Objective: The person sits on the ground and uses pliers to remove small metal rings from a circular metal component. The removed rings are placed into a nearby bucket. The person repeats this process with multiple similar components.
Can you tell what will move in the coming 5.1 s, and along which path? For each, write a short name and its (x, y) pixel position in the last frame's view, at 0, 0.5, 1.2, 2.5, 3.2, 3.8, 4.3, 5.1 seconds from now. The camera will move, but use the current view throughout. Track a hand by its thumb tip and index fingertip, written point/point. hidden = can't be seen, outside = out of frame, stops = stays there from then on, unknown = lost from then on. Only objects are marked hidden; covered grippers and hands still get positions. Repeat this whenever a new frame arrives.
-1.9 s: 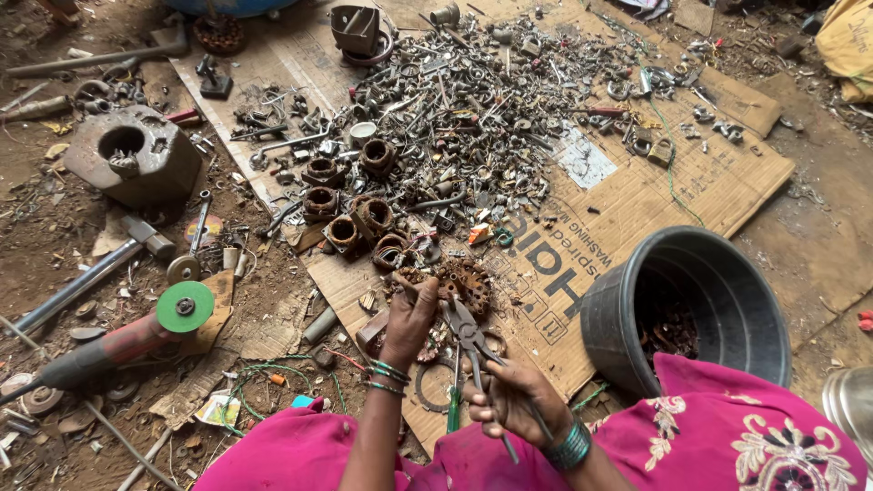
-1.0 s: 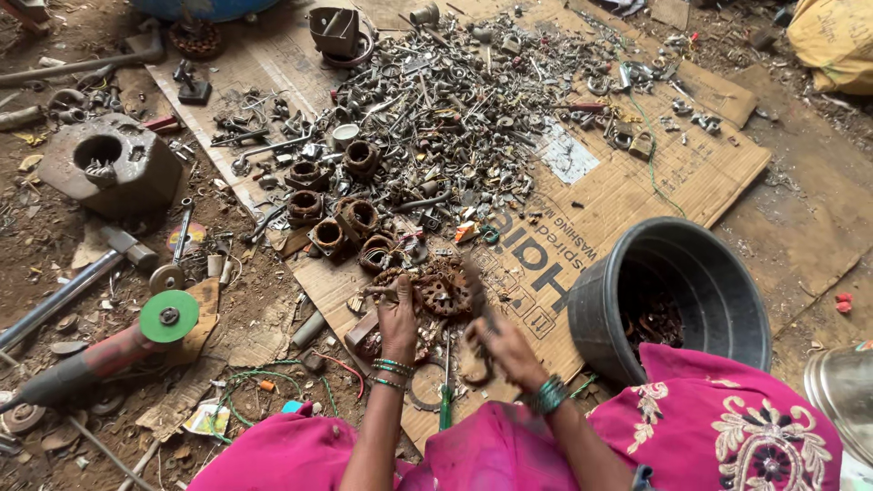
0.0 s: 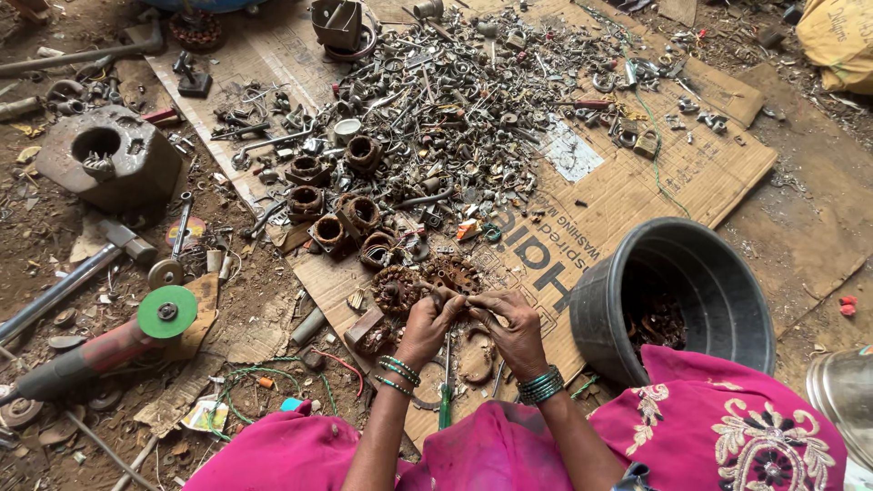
brown copper wire coil: (452, 296) (458, 300) (451, 286) (462, 300) (463, 305) stops
left hand: (461, 298)/(462, 306) (462, 302)/(466, 307) (445, 296)/(459, 287) (477, 307)/(481, 297) (484, 315)/(483, 303) (485, 316)/(482, 309) (480, 312)/(479, 313) (486, 320)/(482, 308)
right hand: (471, 313)/(470, 296) (476, 313)/(478, 306) (487, 306)/(482, 294) (489, 304)/(488, 294) (491, 304)/(488, 295) (497, 303)/(490, 297) (496, 308)/(490, 303) (500, 308)/(496, 293)

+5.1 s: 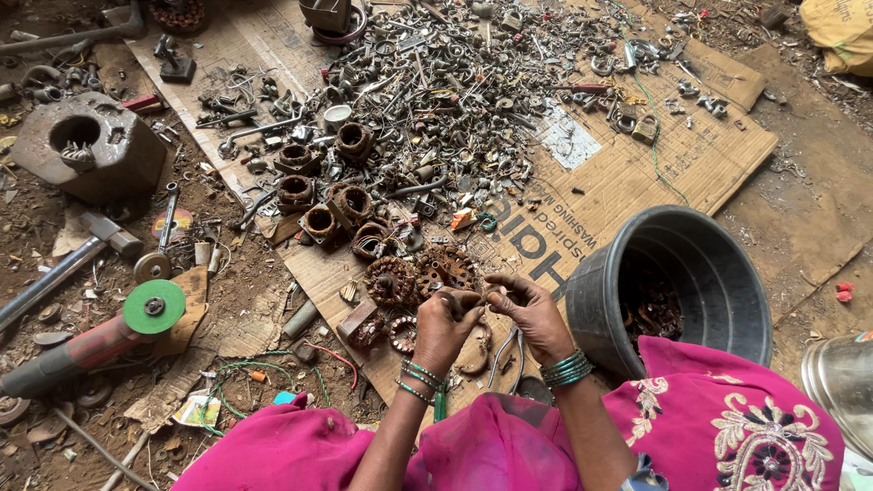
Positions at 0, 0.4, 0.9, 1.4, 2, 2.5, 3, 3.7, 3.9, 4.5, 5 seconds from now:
brown copper wire coil: (464, 297) (474, 296) (475, 306) (470, 284) (467, 288) (464, 288) (465, 294) (476, 296) (472, 298) (463, 288) (482, 305)
left hand: (482, 311)/(478, 298) (484, 300)/(472, 313) (462, 294)/(469, 310) (461, 290)/(465, 277) (470, 295)/(473, 285) (465, 293)/(468, 279) (469, 298)/(471, 291) (484, 307)/(481, 314) (479, 302)/(478, 306) (475, 298)/(478, 285) (484, 316)/(494, 316)
right hand: (496, 298)/(491, 283) (501, 286)/(497, 275) (500, 297)/(496, 286) (495, 289)/(496, 279) (483, 298)/(483, 288) (483, 305)/(480, 290) (484, 306)/(476, 295) (504, 293)/(499, 281) (489, 296)/(493, 285) (634, 264)/(661, 237) (502, 300)/(491, 290)

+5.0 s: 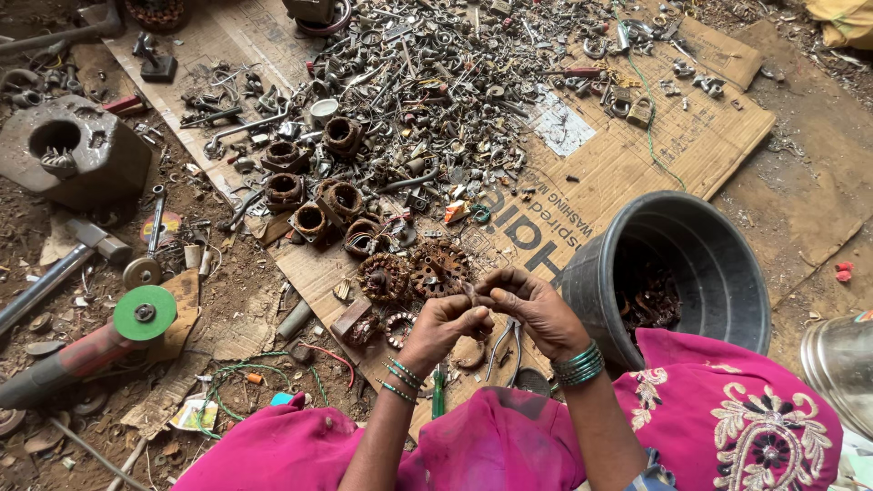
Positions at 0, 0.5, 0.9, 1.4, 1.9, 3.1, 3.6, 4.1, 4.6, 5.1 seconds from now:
metal pliers: (511, 338) (511, 338) (511, 338) (511, 338) (511, 338) (511, 338) (509, 328) (500, 293) (470, 310) (493, 303)
brown copper wire coil: (477, 299) (478, 304) (488, 289) (485, 286) (480, 300) (453, 290) (430, 280) (428, 269) (441, 274) (453, 284)
left hand: (479, 310)/(490, 310) (496, 325)/(488, 315) (483, 306)/(483, 290) (484, 306)/(481, 287) (473, 307)/(473, 306) (454, 291)/(457, 282) (444, 282)/(435, 277) (410, 260)/(431, 264) (430, 277)/(438, 272) (448, 292)/(453, 283)
right hand: (497, 293)/(486, 284) (487, 299)/(480, 287) (503, 285)/(499, 270) (499, 290)/(496, 270) (486, 301)/(479, 286) (509, 287)/(529, 275) (485, 309)/(492, 328) (537, 331)/(522, 319) (496, 358)/(476, 338) (506, 352)/(497, 342)

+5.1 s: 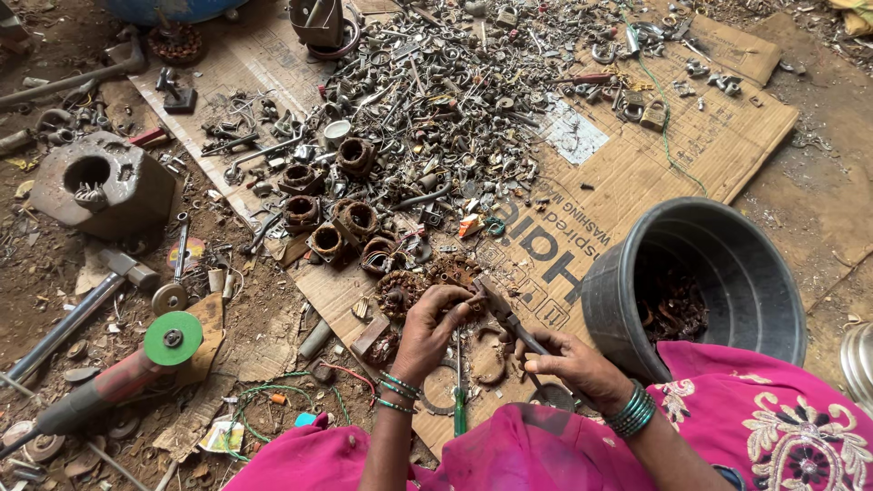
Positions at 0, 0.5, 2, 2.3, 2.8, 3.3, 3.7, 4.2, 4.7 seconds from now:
metal pliers: (511, 325) (513, 330) (515, 343) (511, 342) (528, 351) (528, 348) (526, 348) (524, 339) (516, 350)
brown copper wire coil: (471, 299) (470, 299) (486, 311) (483, 311) (487, 316) (466, 309) (485, 311) (486, 308) (476, 304)
left hand: (466, 307)/(470, 298) (476, 310)/(475, 304) (483, 309)/(483, 331) (476, 308)/(487, 327) (491, 328)/(483, 321) (478, 318)/(465, 311) (485, 329)/(471, 322) (493, 323)/(477, 301) (470, 301)/(479, 302)
right hand: (528, 367)/(518, 357) (533, 372)/(523, 360) (519, 388)/(501, 352) (506, 385)/(497, 350) (530, 383)/(516, 377) (531, 380)/(513, 357) (526, 379)/(514, 361) (534, 380)/(522, 336) (532, 384)/(519, 334)

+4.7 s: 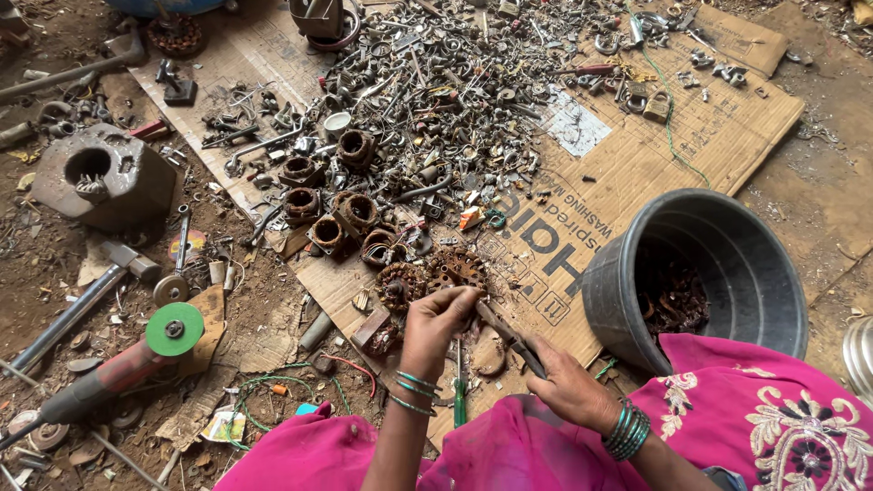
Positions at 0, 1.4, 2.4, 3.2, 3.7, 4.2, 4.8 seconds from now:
brown copper wire coil: (476, 296) (442, 288) (483, 308) (477, 306) (483, 296) (499, 301) (502, 314)
left hand: (471, 293)/(480, 293) (444, 289)/(442, 285) (471, 303)/(469, 295) (480, 310)/(482, 298) (468, 294)/(470, 279) (488, 304)/(491, 296) (483, 310)/(490, 311)
right hand: (532, 376)/(519, 326) (498, 324)/(501, 320) (508, 310)/(498, 308) (527, 295)/(516, 290) (592, 266)/(597, 252) (517, 309)/(507, 300) (514, 320)/(508, 307)

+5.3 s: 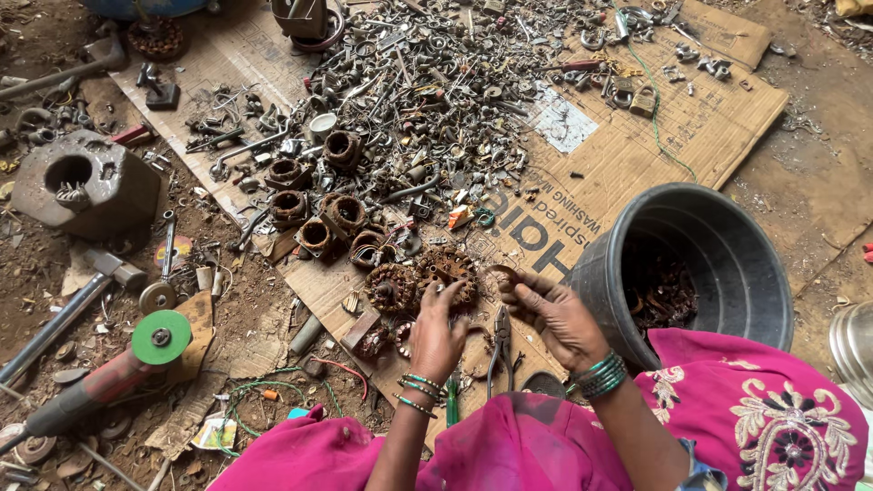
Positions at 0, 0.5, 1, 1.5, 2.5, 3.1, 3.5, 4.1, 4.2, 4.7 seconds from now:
brown copper wire coil: (503, 274) (483, 291) (697, 248) hidden hidden hidden hidden hidden hidden hidden
copper wire ring: (475, 352) (475, 352) (475, 352) (475, 352) (508, 306) (499, 304) (453, 323) (481, 297) (490, 293) (496, 299)
left hand: (465, 313)/(465, 295) (480, 305)/(489, 295) (351, 276)/(344, 265) (374, 276)/(371, 270) (516, 344)/(510, 319) (437, 309)/(434, 306) (431, 308)/(414, 297) (436, 320)/(436, 324) (455, 317)/(443, 307) (489, 306)/(488, 285)
right hand: (525, 290)/(513, 280) (511, 303)/(496, 296) (720, 237)/(751, 219) (482, 321)/(477, 314) (527, 302)/(516, 295) (491, 309)/(485, 297) (441, 327)/(456, 330) (494, 299)/(485, 302) (516, 295)/(506, 299) (531, 302)/(513, 308)

